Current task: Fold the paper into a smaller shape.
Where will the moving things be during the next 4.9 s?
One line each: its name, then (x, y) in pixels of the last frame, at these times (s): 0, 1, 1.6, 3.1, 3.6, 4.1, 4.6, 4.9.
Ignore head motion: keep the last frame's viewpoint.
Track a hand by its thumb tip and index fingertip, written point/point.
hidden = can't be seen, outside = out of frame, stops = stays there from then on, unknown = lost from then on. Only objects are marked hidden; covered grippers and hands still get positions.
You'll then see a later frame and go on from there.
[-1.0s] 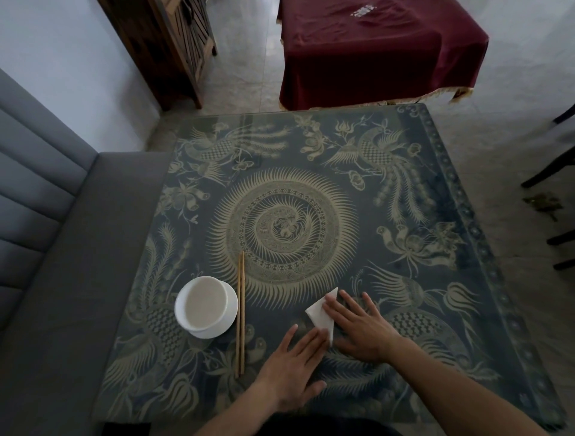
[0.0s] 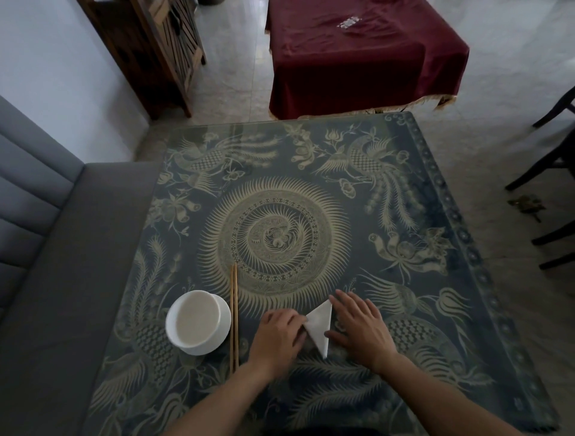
white folded paper napkin: (320, 326) (323, 328) (320, 334) stops
left hand: (307, 328)/(306, 318) (317, 315)/(311, 310) (306, 324)/(309, 321) (303, 363)/(320, 336) (305, 364)/(321, 333) (315, 369)/(324, 327) (307, 357)/(306, 320) (313, 360)/(314, 327)
right hand: (326, 329)/(334, 293) (319, 323)/(324, 296) (332, 326)/(331, 324) (334, 370)/(329, 352) (335, 379)/(328, 347) (339, 383)/(326, 348) (340, 386)/(325, 351) (341, 353)/(325, 317)

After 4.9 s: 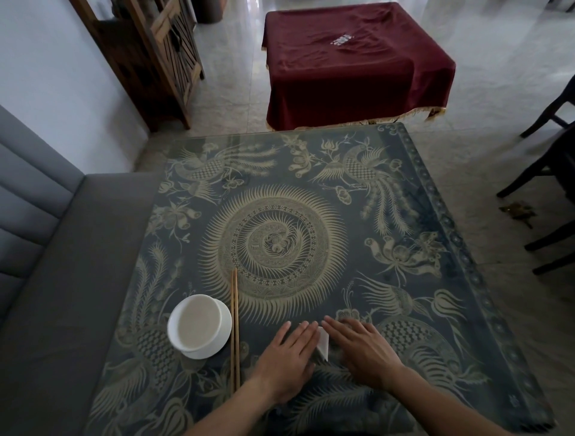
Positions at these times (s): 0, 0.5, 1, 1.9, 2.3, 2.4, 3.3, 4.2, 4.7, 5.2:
white folded paper napkin: (322, 341) (322, 341) (322, 341) (322, 341) (322, 341) (322, 341) (319, 342) (278, 331) (256, 329) (248, 321)
left hand: (313, 361)/(314, 329) (320, 376)/(324, 344) (317, 390)/(323, 370) (308, 382)/(319, 341) (308, 384)/(321, 343) (311, 386)/(322, 342) (308, 331)/(304, 325) (275, 338)/(275, 332) (256, 332)/(254, 326) (249, 329)/(248, 320)
right hand: (340, 354)/(324, 319) (351, 355)/(325, 321) (351, 357)/(326, 319) (358, 369)/(321, 349) (360, 371)/(321, 357) (352, 369)/(320, 354) (320, 342)/(323, 326) (287, 329)/(289, 328) (266, 329)/(266, 333) (261, 323)/(262, 327)

